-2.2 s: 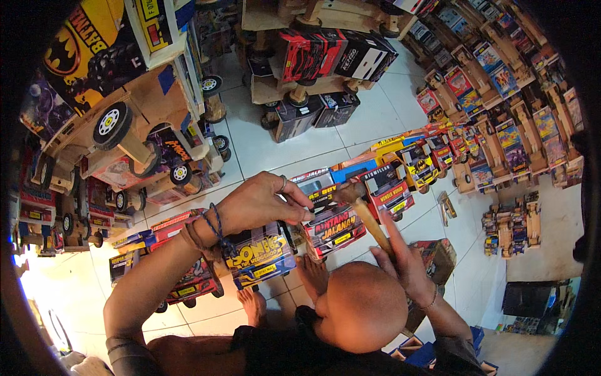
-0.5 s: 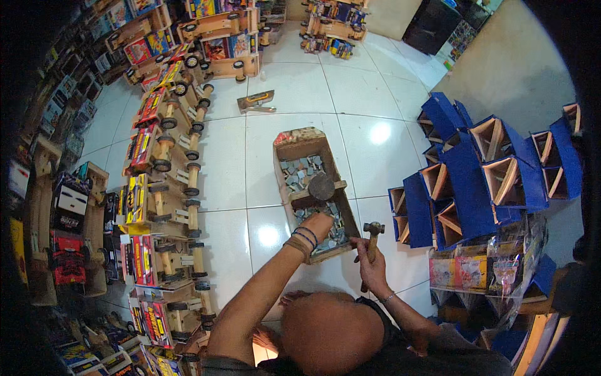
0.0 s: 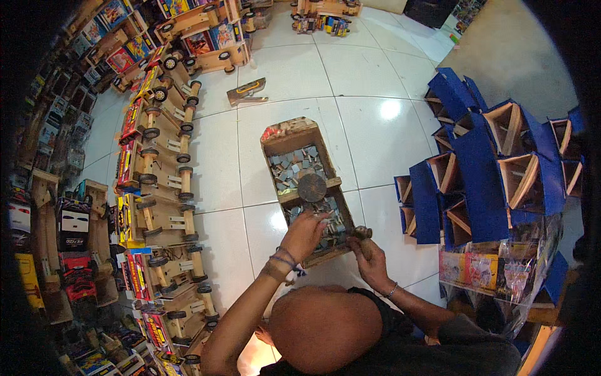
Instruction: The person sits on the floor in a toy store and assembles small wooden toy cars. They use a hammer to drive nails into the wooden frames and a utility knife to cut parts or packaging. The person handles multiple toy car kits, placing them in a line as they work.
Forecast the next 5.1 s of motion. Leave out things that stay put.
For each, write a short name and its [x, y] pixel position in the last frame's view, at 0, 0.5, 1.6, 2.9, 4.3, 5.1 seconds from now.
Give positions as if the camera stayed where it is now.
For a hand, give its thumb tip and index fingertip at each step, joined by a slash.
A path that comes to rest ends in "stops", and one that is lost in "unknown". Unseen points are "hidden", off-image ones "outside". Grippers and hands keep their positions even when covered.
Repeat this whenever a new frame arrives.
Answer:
wooden-handled hammer: [362, 246] [364, 200] [123, 317] [184, 330] [179, 336] [178, 342]
small silver toy side mirror: hidden [250, 247] [142, 361] [160, 348] stops
left hand: [324, 226]/[328, 216] [250, 249]/[255, 234] [139, 365]/[138, 348] [159, 353]/[158, 339] stops
right hand: [353, 246]/[350, 242] [343, 199]/[340, 195] [136, 337]/[143, 331] [204, 348]/[197, 333] [190, 353]/[189, 341] [189, 354]/[180, 340]

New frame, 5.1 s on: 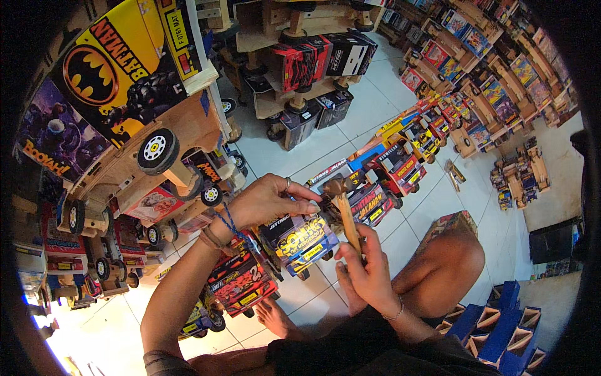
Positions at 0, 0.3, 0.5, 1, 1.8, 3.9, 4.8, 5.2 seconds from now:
wooden-handled hammer: [350, 230] [368, 239] [366, 240] [352, 242] [357, 241] [349, 231] [341, 222] [340, 212]
right hand: [343, 249]/[350, 231] [377, 264]/[376, 239] [380, 262]/[377, 234] [344, 266]/[345, 248] [367, 269]/[368, 230] [333, 258]/[349, 237] [325, 246]/[336, 224] [330, 245]/[353, 217]

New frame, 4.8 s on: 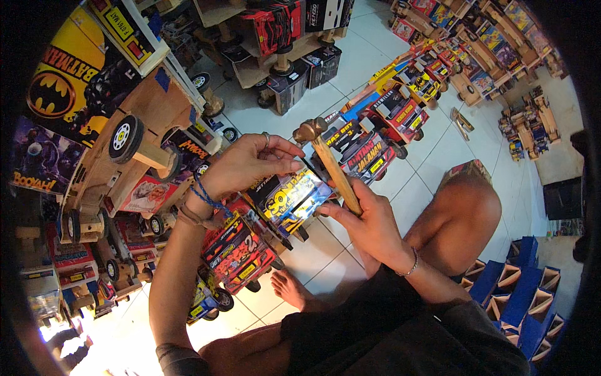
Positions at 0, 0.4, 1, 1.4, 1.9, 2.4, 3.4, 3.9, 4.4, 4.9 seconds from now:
wooden-handled hammer: [339, 179] [336, 168] [352, 126] [386, 163] [361, 181] [362, 182] [358, 193] [359, 185] [351, 200] [348, 200]
small silver toy side mirror: [300, 163] [303, 163] [299, 162] [305, 168] [306, 167] [307, 166] [309, 165] stops
right hand: [325, 207]/[335, 182] [330, 205]/[351, 172] [351, 157]/[368, 138] [376, 191]/[378, 175] [355, 206]/[353, 196] [354, 207]/[353, 199] [388, 218]/[368, 183] [384, 210]/[367, 169] [384, 224]/[358, 192] [379, 224]/[357, 190]

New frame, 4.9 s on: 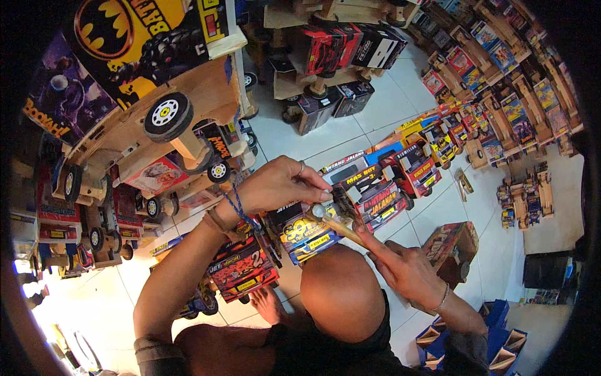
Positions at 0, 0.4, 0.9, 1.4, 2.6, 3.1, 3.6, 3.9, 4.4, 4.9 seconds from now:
wooden-handled hammer: [354, 237] [344, 215] [458, 232] [458, 250] [446, 249] [484, 254] [453, 225] [432, 203] [416, 214] [464, 233]
small silver toy side mirror: hidden hidden hidden hidden hidden hidden hidden [414, 192] [339, 152] [277, 205]
left hand: [321, 199]/[323, 193] [306, 203]/[314, 191] [299, 189]/[304, 174] [302, 175]/[296, 173] [296, 170]/[294, 166] [315, 159]/[309, 162] [437, 227]/[438, 205] [410, 206]/[419, 178] [325, 170]/[325, 143] [281, 214]/[284, 193]
right hand: [376, 264]/[365, 230] [342, 242]/[351, 226] [447, 232]/[451, 238] [453, 258]/[454, 256] [437, 248]/[439, 249] [477, 244]/[476, 242] [440, 220]/[428, 208] [419, 193]/[406, 177] [424, 169]/[392, 165] [474, 227]/[466, 204]

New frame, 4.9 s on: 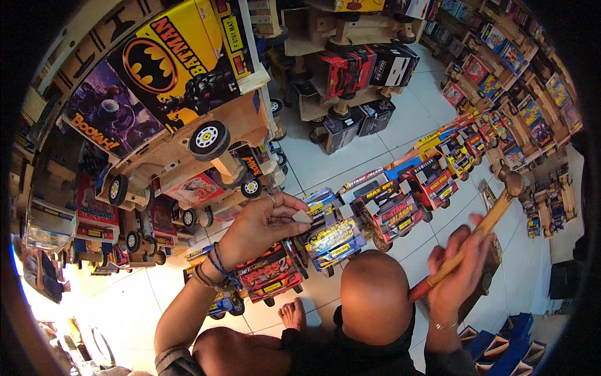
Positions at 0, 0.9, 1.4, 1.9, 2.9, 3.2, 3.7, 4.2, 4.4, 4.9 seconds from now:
wooden-handled hammer: [474, 240] [422, 230] [415, 230] [389, 240] [374, 240] [372, 241] [380, 237] [374, 235] [373, 237] [367, 238]
small silver toy side mirror: [302, 217] [305, 232] stops
left hand: [306, 225]/[309, 206] [307, 235]/[309, 229] [304, 236]/[308, 228] [303, 236]/[308, 228] [305, 235]/[308, 228] [305, 235]/[309, 229] [306, 235]/[308, 228] [307, 232]/[304, 230] stops
right hand: [482, 232]/[476, 211] [417, 247]/[418, 219] [410, 251]/[412, 229] [397, 258]/[395, 229] [404, 259]/[382, 239] [402, 259]/[379, 241] [404, 254]/[383, 236] [398, 256]/[382, 230] [396, 258]/[380, 231] [396, 258]/[374, 232]

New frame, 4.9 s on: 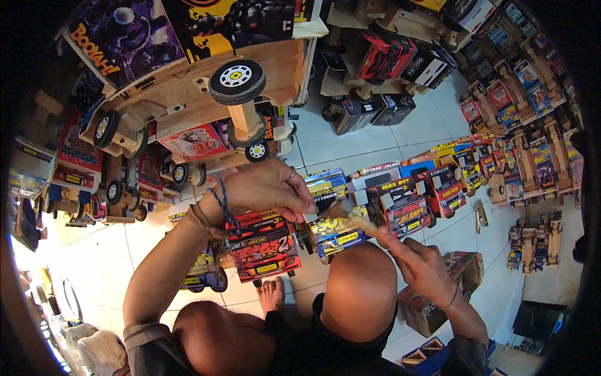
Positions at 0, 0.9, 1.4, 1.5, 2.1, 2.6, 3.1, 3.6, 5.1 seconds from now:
wooden-handled hammer: [373, 231] [450, 225] [476, 297] [460, 310] [428, 308] [430, 307] [464, 316] [472, 239] [374, 292]
small silver toy side mirror: hidden hidden hidden hidden hidden hidden [461, 295] [435, 228] [291, 218]
left hand: [315, 210]/[310, 210] [318, 214]/[306, 206] [302, 213]/[301, 191] [303, 221]/[308, 185] [306, 269]/[350, 208] [300, 250]/[344, 185] [355, 239]/[389, 203] [435, 250]/[443, 208] [291, 229]/[298, 216]
right hand: [395, 257]/[383, 227] [439, 244]/[441, 226] [462, 302]/[473, 297] [451, 315]/[459, 309] [418, 304]/[424, 304] [421, 304]/[424, 305] [465, 300]/[461, 293] [448, 242]/[434, 227] [369, 306]/[372, 281]

